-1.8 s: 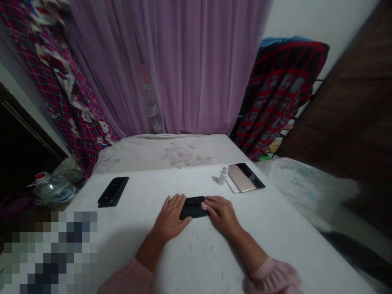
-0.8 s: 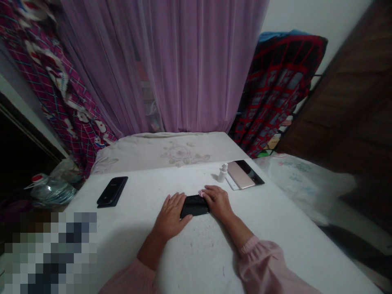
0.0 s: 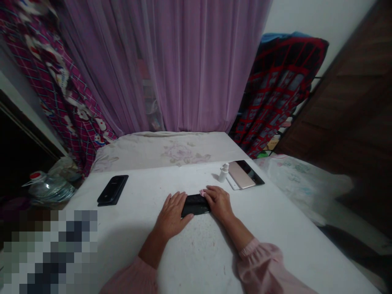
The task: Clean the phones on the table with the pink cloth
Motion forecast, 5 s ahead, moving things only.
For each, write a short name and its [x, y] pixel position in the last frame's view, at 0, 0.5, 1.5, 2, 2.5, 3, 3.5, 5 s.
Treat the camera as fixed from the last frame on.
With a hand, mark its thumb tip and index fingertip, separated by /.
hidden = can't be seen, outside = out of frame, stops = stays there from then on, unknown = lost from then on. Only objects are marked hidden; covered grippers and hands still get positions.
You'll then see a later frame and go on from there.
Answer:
small pink cloth: [203, 193] [205, 201] [203, 194] [207, 209] [202, 193] [197, 202] [191, 205] [203, 207]
right hand: [204, 193]/[201, 192] [207, 203]/[204, 200] [203, 194]/[200, 192] [208, 210]/[204, 207] [203, 193]/[200, 192] [200, 201]/[197, 199] [193, 205]/[189, 203] [202, 206]/[200, 206]

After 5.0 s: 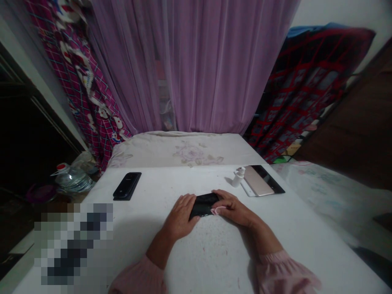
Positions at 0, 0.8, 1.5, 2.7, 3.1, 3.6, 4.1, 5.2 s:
small pink cloth: [216, 211] [209, 195] [203, 196] [203, 201] [201, 204] [201, 204] [200, 197] [203, 196]
left hand: [196, 216]/[197, 198] [192, 218]/[189, 197] stops
right hand: [214, 210]/[212, 210] [210, 195]/[207, 195] [204, 195]/[200, 195] [204, 200]/[200, 200] [202, 203]/[199, 202] [202, 202]/[199, 202] [201, 197]/[198, 197] [205, 196]/[201, 196]

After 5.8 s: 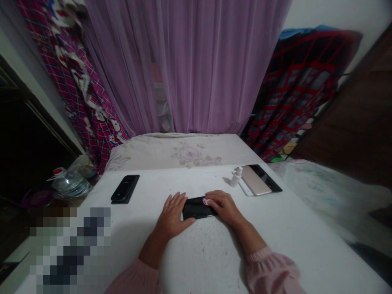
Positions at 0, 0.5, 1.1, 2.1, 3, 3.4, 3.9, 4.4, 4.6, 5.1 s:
small pink cloth: [206, 201] [211, 211] [206, 196] [211, 197] [214, 198] [219, 209] [214, 197] [217, 205] [213, 195] [214, 209]
right hand: [206, 200]/[203, 200] [209, 209]/[207, 209] [208, 195]/[204, 196] [212, 196]/[208, 197] [215, 198]/[211, 198] [217, 210]/[215, 211] [215, 195]/[211, 196] [215, 203]/[213, 204] [214, 194]/[211, 195] [213, 209]/[211, 208]

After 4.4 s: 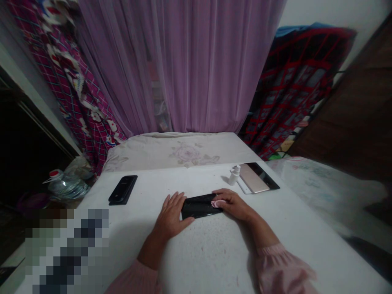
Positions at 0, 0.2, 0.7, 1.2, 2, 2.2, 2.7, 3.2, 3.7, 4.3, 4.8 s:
small pink cloth: [216, 203] [211, 194] [213, 208] [208, 197] [200, 202] [203, 211] [198, 198] [206, 201] [206, 202] [206, 201] [218, 193]
right hand: [214, 202]/[212, 203] [212, 193]/[209, 194] [211, 208]/[209, 207] [208, 196]/[205, 196] [201, 202]/[198, 202] [202, 211]/[200, 211] [200, 198]/[197, 198] [206, 199]/[203, 199] [206, 201]/[203, 200] [206, 201]/[203, 199] [221, 192]/[219, 192]

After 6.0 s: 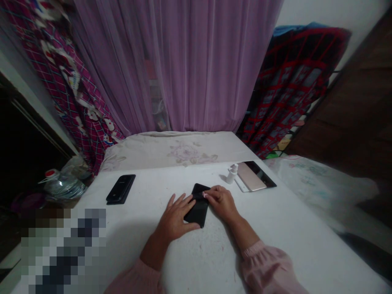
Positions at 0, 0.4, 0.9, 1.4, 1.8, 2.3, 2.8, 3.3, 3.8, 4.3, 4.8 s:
black smartphone: hidden hidden [199, 205] [205, 212] [206, 211] [199, 208] stops
small pink cloth: [205, 194] [205, 199] [209, 183] [226, 195] [228, 196] [224, 196] [214, 213] [212, 198] [213, 204] [214, 204] [210, 197]
right hand: [205, 194]/[203, 193] [205, 199]/[203, 198] [212, 182]/[209, 181] [228, 196]/[223, 191] [232, 198]/[226, 193] [227, 199]/[222, 194] [216, 214]/[211, 211] [213, 198]/[209, 199] [214, 202]/[211, 204] [215, 203]/[211, 204] [211, 197]/[208, 198]

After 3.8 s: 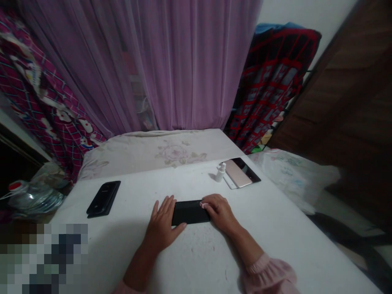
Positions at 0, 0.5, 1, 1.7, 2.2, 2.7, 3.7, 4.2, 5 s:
small pink cloth: [203, 205] [204, 205] [200, 198] [199, 206] [197, 202] [192, 200] [189, 209] [184, 202] [183, 203]
left hand: [182, 221]/[178, 200] [180, 222]/[177, 202] [180, 222]/[178, 202] [181, 222]/[178, 202] [176, 223]/[173, 203] [176, 224]/[174, 203] [177, 224]/[174, 203] [177, 224]/[174, 203] [173, 226]/[172, 206]
right hand: [204, 203]/[201, 205] [205, 204]/[201, 205] [201, 198]/[198, 199] [200, 204]/[197, 205] [197, 201]/[194, 203] [193, 199]/[190, 200] [189, 208]/[186, 208] [186, 201]/[182, 200] [184, 203]/[180, 203]

